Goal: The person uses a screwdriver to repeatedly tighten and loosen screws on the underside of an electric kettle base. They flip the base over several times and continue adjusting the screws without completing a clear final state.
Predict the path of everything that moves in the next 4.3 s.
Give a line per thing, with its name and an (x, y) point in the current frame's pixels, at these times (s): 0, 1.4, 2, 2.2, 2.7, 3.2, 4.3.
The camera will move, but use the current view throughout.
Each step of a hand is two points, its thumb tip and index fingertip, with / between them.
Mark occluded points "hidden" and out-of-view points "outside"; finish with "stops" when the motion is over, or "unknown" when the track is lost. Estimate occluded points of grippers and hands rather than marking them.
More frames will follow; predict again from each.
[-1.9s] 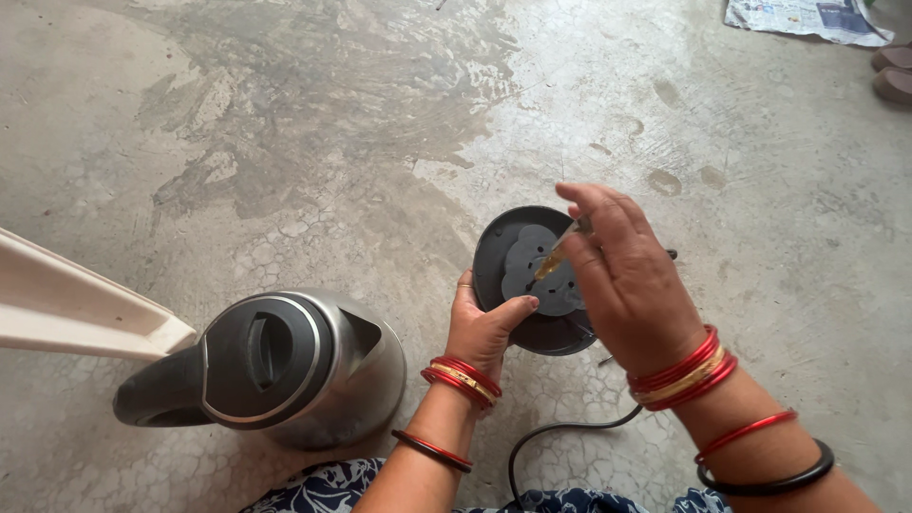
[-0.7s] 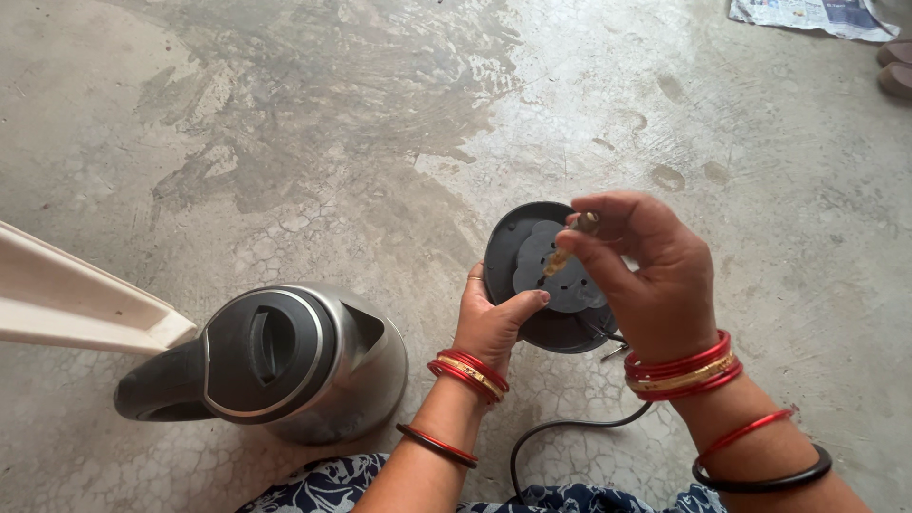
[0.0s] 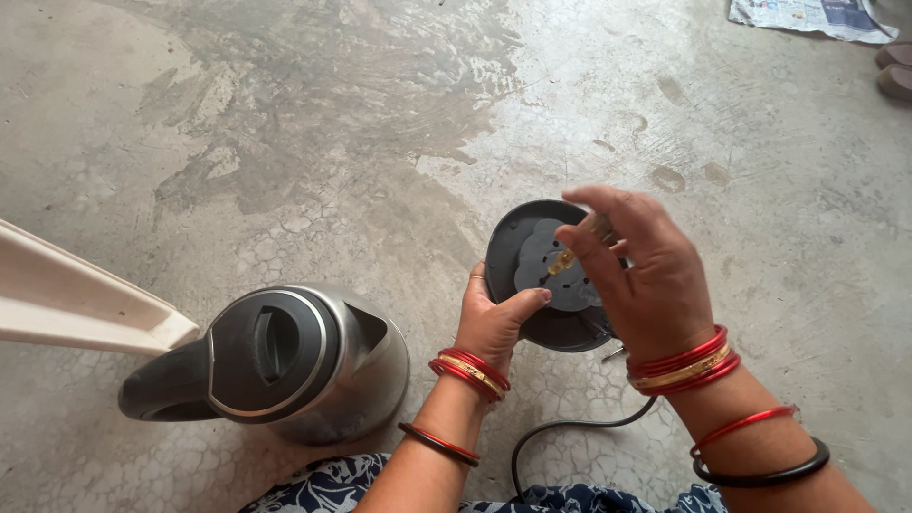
black round kettle base with cord: (553, 275) (550, 274) (549, 272) (544, 270) (524, 258) stops
amber tester screwdriver: (571, 254) (563, 246) (570, 250) (573, 250) (575, 272) (564, 276) (547, 276)
left hand: (544, 292)/(514, 252) (539, 288)/(510, 248) (535, 287)/(506, 246) (531, 285)/(503, 248) (520, 278)/(489, 236) stops
right hand: (565, 237)/(571, 202) (565, 240)/(561, 181) (574, 237)/(582, 211) (574, 235)/(588, 223) (588, 253)/(612, 279) (572, 268)/(601, 277) (563, 310)/(565, 279)

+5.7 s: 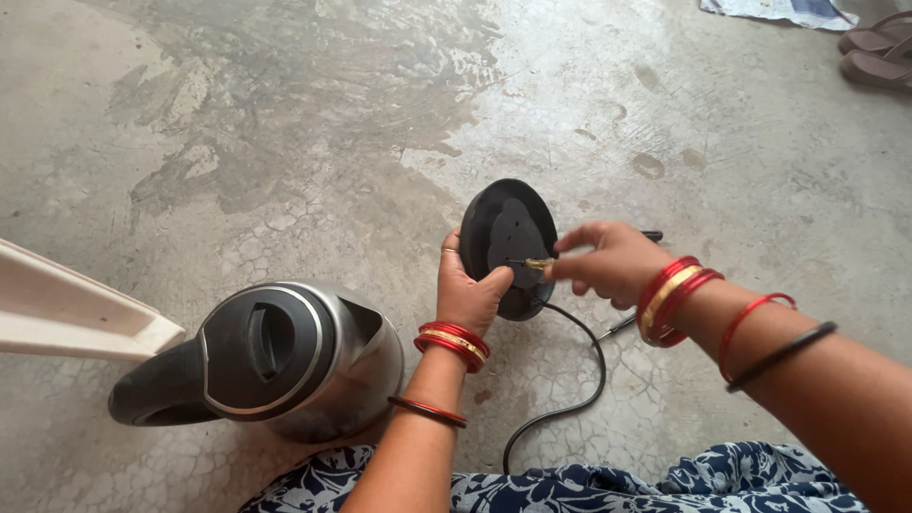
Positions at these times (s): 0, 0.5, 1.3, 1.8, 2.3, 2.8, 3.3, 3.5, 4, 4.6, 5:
amber tester screwdriver: (549, 265) (535, 257) (555, 268) (545, 265) (537, 257) (547, 259) (536, 251) (535, 251) (551, 264) (543, 256) (554, 250)
left hand: (506, 267)/(477, 221) (503, 262)/(475, 223) (510, 260)/(479, 216) (510, 270)/(481, 220) (508, 262)/(479, 224) (513, 267)/(485, 214) (509, 259)/(480, 220) (515, 263)/(481, 215) (511, 262)/(477, 218) (509, 264)/(478, 213) (460, 230)/(468, 224)
right hand: (553, 270)/(560, 258) (563, 267)/(559, 259) (548, 283)/(557, 259) (549, 260)/(560, 265) (569, 264)/(569, 261) (551, 251)/(559, 260) (564, 255)/(572, 259) (559, 259)/(568, 257) (557, 275)/(568, 254) (547, 251)/(552, 261) (580, 266)/(559, 268)

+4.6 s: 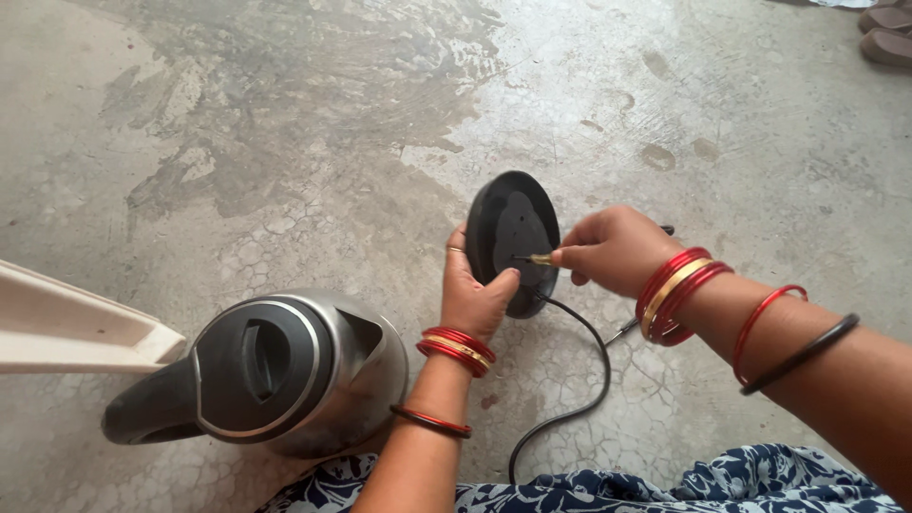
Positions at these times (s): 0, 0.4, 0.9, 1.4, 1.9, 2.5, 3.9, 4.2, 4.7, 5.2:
black round kettle base with cord: (513, 244) (510, 245) (522, 244) (523, 244) (527, 244) (533, 250) (509, 286) (508, 290) stops
amber tester screwdriver: (549, 259) (559, 252) (571, 204) (574, 204) (625, 221) (603, 246) (555, 232) (554, 228) (587, 236) (589, 227)
left hand: (513, 268)/(480, 215) (461, 234)/(470, 227) (484, 240)/(485, 227) (486, 239)/(485, 222) (493, 249)/(478, 225) (518, 261)/(486, 232) (516, 306)/(488, 213) (513, 309)/(477, 213) (513, 296)/(462, 235) (509, 287)/(468, 238)
right hand: (553, 254)/(558, 264) (587, 269)/(565, 271) (491, 290)/(564, 212) (494, 281)/(564, 210) (579, 243)/(597, 226) (593, 267)/(581, 260) (549, 261)/(544, 245) (544, 262)/(536, 241) (569, 263)/(568, 250) (578, 255)/(572, 239)

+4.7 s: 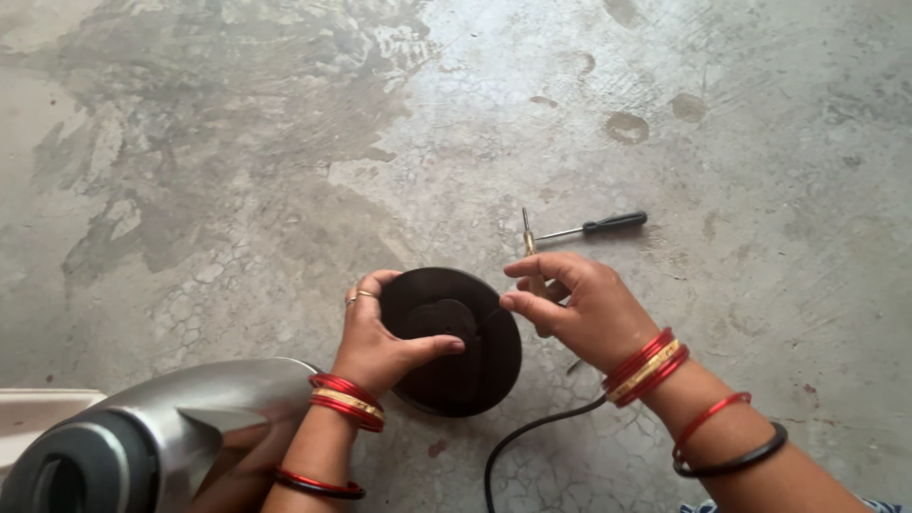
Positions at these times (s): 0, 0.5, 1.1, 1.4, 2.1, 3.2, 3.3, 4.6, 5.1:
black round kettle base with cord: (449, 342) (447, 336) (448, 334) (448, 334) (450, 331) (452, 330) (454, 334) (485, 357) (485, 360)
amber tester screwdriver: (532, 259) (528, 251) (512, 235) (516, 251) (502, 290) (506, 292) (544, 264) (537, 274) (525, 278)
left hand: (458, 343)/(395, 274) (449, 334)/(404, 275) (446, 332)/(406, 279) (446, 326)/(403, 281) (447, 324)/(407, 277) (456, 319)/(399, 277) (461, 320)/(406, 283) (467, 344)/(452, 308) (478, 352)/(451, 310)
right hand: (508, 302)/(514, 279) (515, 292)/(507, 270) (515, 281)/(499, 258) (532, 267)/(519, 240) (531, 293)/(526, 300) (530, 287)/(519, 282) (549, 285)/(552, 266) (508, 324)/(520, 303) (504, 331)/(506, 302)

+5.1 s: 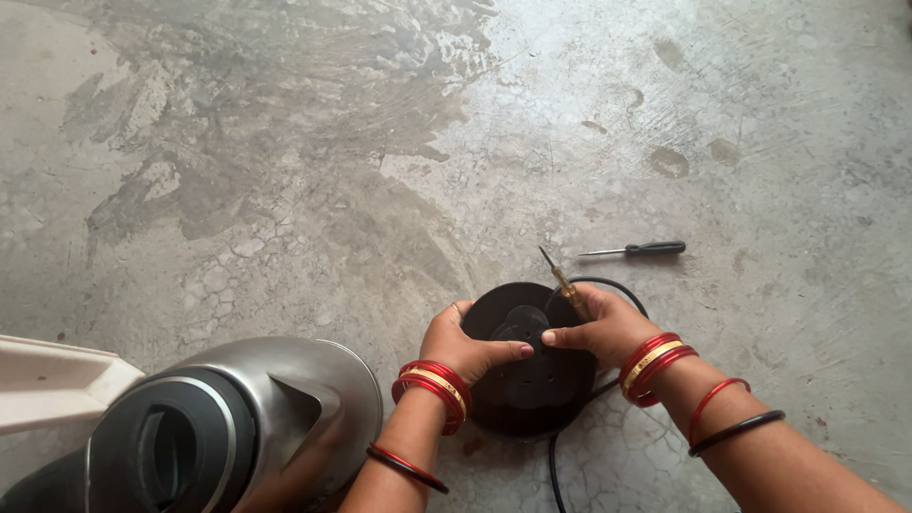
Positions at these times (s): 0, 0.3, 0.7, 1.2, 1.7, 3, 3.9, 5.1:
black round kettle base with cord: (526, 362) (526, 360) (524, 358) (522, 354) (514, 335) (515, 337) (510, 325) (518, 327)
amber tester screwdriver: (569, 291) (567, 294) (558, 301) (556, 297) (598, 268) (574, 266) (552, 309) (552, 308)
left hand: (528, 353)/(496, 312) (527, 353)/(491, 311) (525, 352)/(490, 310) (523, 345)/(492, 304) (521, 325)/(487, 295) (522, 342)/(502, 301) (513, 322)/(488, 289) (522, 323)/(494, 282)
right hand: (546, 337)/(544, 311) (544, 337)/(543, 310) (540, 335)/(545, 298) (557, 318)/(564, 290) (584, 269)/(593, 271) (564, 269)/(578, 270) (565, 325)/(567, 315) (558, 301)/(567, 289)

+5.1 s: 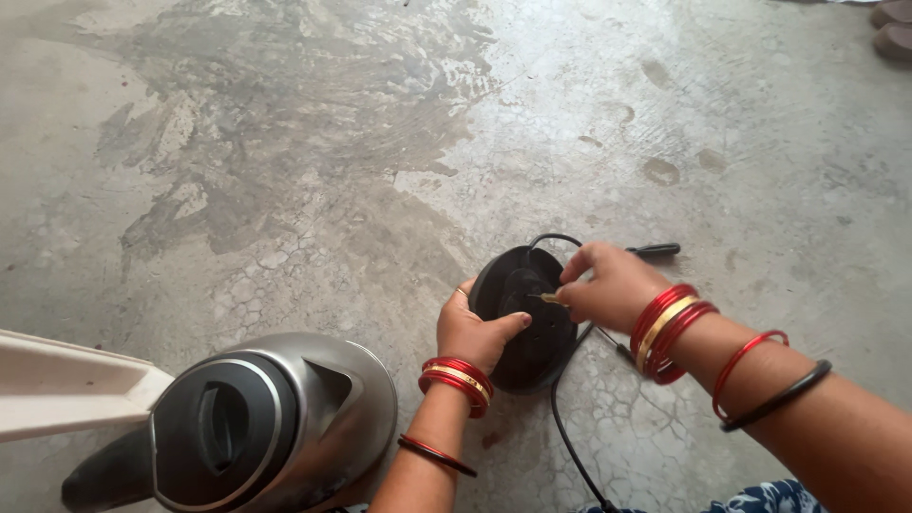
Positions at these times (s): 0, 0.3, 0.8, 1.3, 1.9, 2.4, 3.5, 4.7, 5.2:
right hand: (561, 292)/(568, 281) (568, 308)/(571, 308) (556, 291)/(575, 298) (577, 300)/(577, 299) (565, 286)/(576, 297) (576, 310)/(553, 289) (566, 294)/(578, 294) (571, 284)/(577, 303) (583, 295)/(575, 291)

